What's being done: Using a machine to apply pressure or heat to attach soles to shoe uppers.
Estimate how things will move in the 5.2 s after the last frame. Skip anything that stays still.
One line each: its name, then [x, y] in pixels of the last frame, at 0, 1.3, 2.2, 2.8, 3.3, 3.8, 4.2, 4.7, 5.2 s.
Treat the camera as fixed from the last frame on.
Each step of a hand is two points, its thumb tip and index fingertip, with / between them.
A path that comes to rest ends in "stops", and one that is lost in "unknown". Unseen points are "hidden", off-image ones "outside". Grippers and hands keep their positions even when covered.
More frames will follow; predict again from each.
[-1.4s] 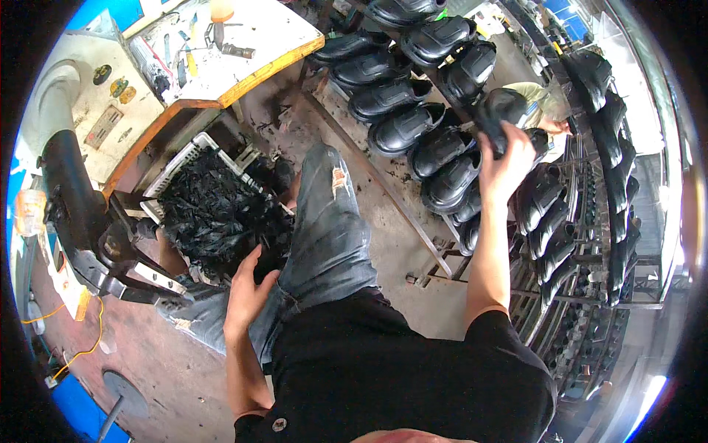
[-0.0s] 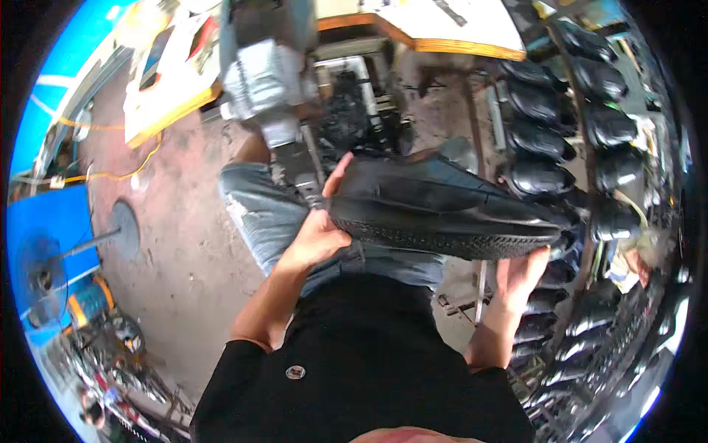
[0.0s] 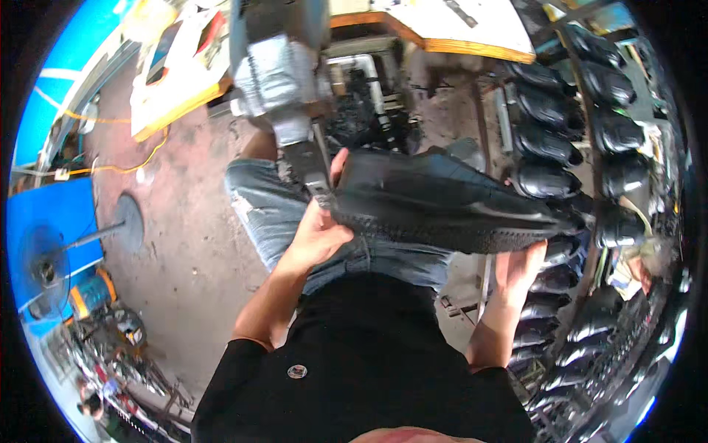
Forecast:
black leather shoe: [442, 204] [292, 172] [346, 182] [387, 171] [412, 160] [333, 189] [287, 184] [350, 190] [373, 193]
left hand: [358, 232]/[344, 153] [238, 226]/[174, 181] [341, 231]/[322, 161] [326, 233]/[306, 173] [297, 205]/[283, 164] [243, 213]/[239, 176] [267, 234]/[203, 174] [314, 228]/[290, 171] [353, 241]/[325, 184]
right hand: [542, 247]/[534, 206] [370, 207]/[384, 141] [354, 213]/[369, 141] [432, 194]/[445, 121] [473, 207]/[504, 106] [418, 213]/[451, 125] [353, 218]/[346, 132] [342, 229]/[369, 123] [422, 232]/[420, 164]

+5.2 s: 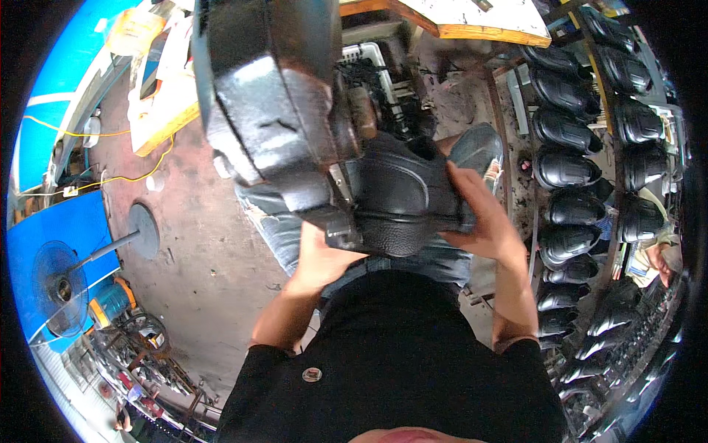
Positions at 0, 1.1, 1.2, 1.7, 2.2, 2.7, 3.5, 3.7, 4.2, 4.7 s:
black leather shoe: [398, 197] [408, 191] [419, 188] [414, 188] [406, 182] [435, 177] [434, 185] [436, 177] [377, 208] [380, 199]
left hand: [378, 249]/[347, 189] [374, 234]/[353, 187] [381, 231]/[360, 185] [383, 234]/[360, 188] [367, 246]/[344, 197] [345, 215]/[321, 169] [382, 252]/[350, 176] [361, 253]/[324, 172] [391, 234]/[353, 167] [374, 236]/[348, 176]
right hand: [449, 236]/[448, 166] [473, 236]/[459, 161] [495, 232]/[475, 156] [477, 230]/[464, 156] [486, 220]/[450, 142] [487, 217]/[525, 141] [489, 211]/[511, 134] [500, 210]/[520, 129] [393, 239]/[396, 157] [380, 217]/[386, 164]

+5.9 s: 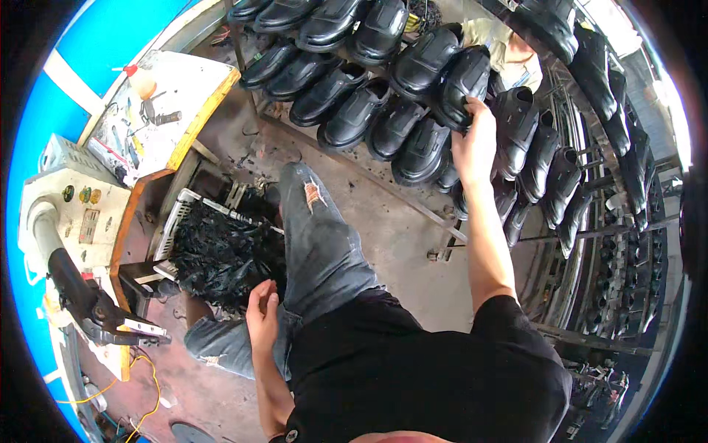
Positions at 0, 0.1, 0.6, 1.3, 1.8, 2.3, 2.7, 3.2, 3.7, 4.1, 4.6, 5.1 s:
black leather shoe: [514, 131] [514, 131] [509, 137] [231, 263] [210, 291] [193, 314] [191, 319] [214, 303] [225, 263] [211, 264] [190, 334] [196, 322]
left hand: [273, 297]/[268, 283] [272, 299]/[266, 285] [280, 287]/[273, 267] [229, 336]/[156, 301] [212, 368]/[174, 348] [204, 371]/[147, 377] [207, 338]/[170, 316] [212, 347]/[185, 321] [208, 333]/[189, 313] [207, 349]/[197, 337] [186, 397]/[174, 381] [214, 346]/[169, 325]
right hand: [461, 131]/[473, 105] [461, 149]/[480, 112] [518, 167]/[554, 158] [293, 207]/[280, 175] [238, 262]/[216, 207] [215, 313]/[182, 277] [206, 334]/[171, 301] [255, 308]/[218, 256] [281, 226]/[221, 170] [240, 241]/[172, 162] [224, 321]/[173, 266] [211, 336]/[150, 311]

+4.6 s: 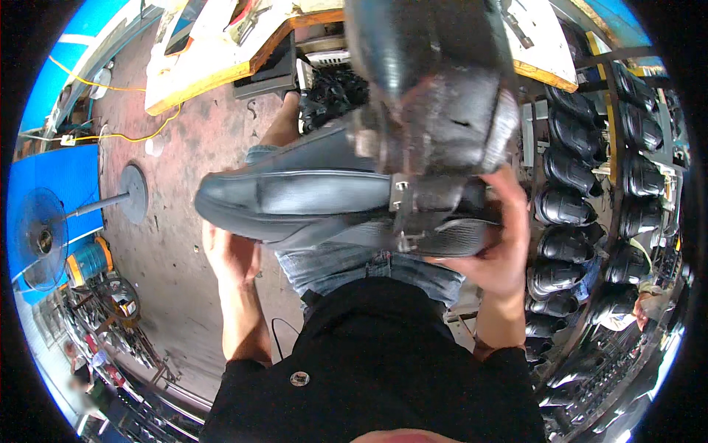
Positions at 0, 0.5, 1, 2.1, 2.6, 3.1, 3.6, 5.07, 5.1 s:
black leather shoe: [348, 199] [394, 216] [385, 198] [434, 201] [445, 219] [584, 378] [597, 329] hidden hidden
black leather shoe: hidden hidden hidden hidden hidden hidden [584, 372] [457, 206] [461, 204]
left hand: [221, 218]/[222, 183] [356, 240]/[350, 170] [377, 258]/[339, 182] [369, 241]/[351, 193] [357, 238]/[368, 188] [430, 265]/[453, 245] [410, 253]/[430, 235] [400, 270]/[375, 163] [398, 269]/[372, 162]
right hand: [425, 256]/[472, 165] [398, 253]/[409, 164] [387, 243]/[410, 175] [504, 244]/[520, 197] [487, 278]/[522, 209] [567, 398]/[576, 407] [561, 375]/[575, 386] [538, 243]/[544, 193] [538, 241]/[551, 190]

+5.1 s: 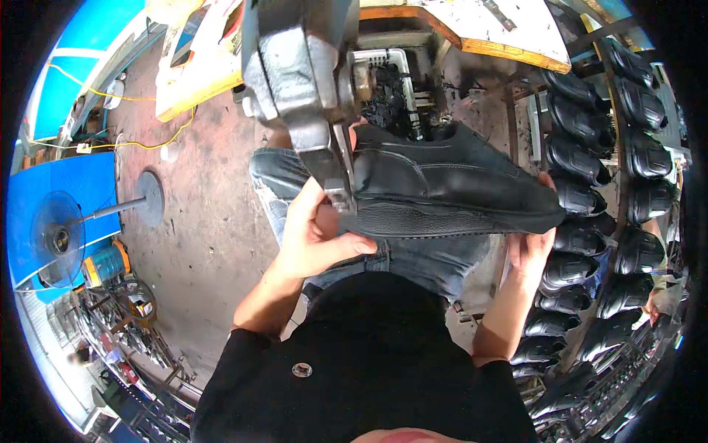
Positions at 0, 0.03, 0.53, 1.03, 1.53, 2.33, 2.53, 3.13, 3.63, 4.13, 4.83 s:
black leather shoe: [442, 188] [446, 186] [429, 185] [324, 167] [379, 190] [410, 180] [431, 172] [434, 179] [438, 178] [335, 179] [377, 192]
left hand: [378, 248]/[352, 146] [375, 246]/[349, 146] [303, 225]/[291, 142] [246, 207]/[208, 156] [354, 212]/[356, 153] [346, 224]/[332, 164] [329, 179]/[341, 152] [370, 222]/[356, 177] [326, 204]/[310, 155] [244, 195]/[231, 163] [357, 230]/[341, 163]
right hand: [535, 229]/[543, 179] [535, 227]/[550, 175] [531, 223]/[560, 158] [410, 213]/[441, 141] [371, 221]/[392, 151] [446, 214]/[460, 144] [480, 206]/[500, 131] [482, 213]/[503, 147] [507, 221]/[571, 119] [412, 229]/[448, 139] [371, 241]/[407, 116]

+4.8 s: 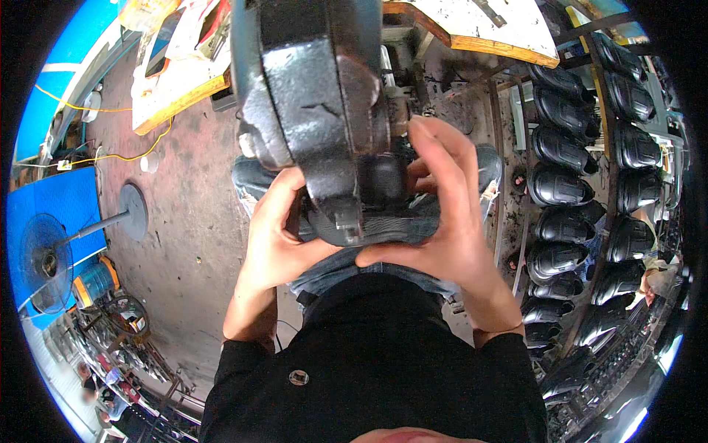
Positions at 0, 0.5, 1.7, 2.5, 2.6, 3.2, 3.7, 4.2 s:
black leather shoe: [374, 205] [372, 198] [396, 193] [381, 184] [396, 182] [615, 407] [613, 403] [623, 388]
left hand: [353, 242]/[332, 174] [334, 243]/[292, 185] [370, 240]/[344, 184] [378, 218]/[365, 189] [361, 243]/[349, 217] outside outside outside
right hand: [371, 256]/[407, 127] [400, 235]/[404, 169] [429, 231]/[441, 166] [519, 196]/[525, 128] [478, 174]/[497, 120] [544, 395]/[569, 394] [566, 351]/[587, 349] [549, 390]/[560, 399]

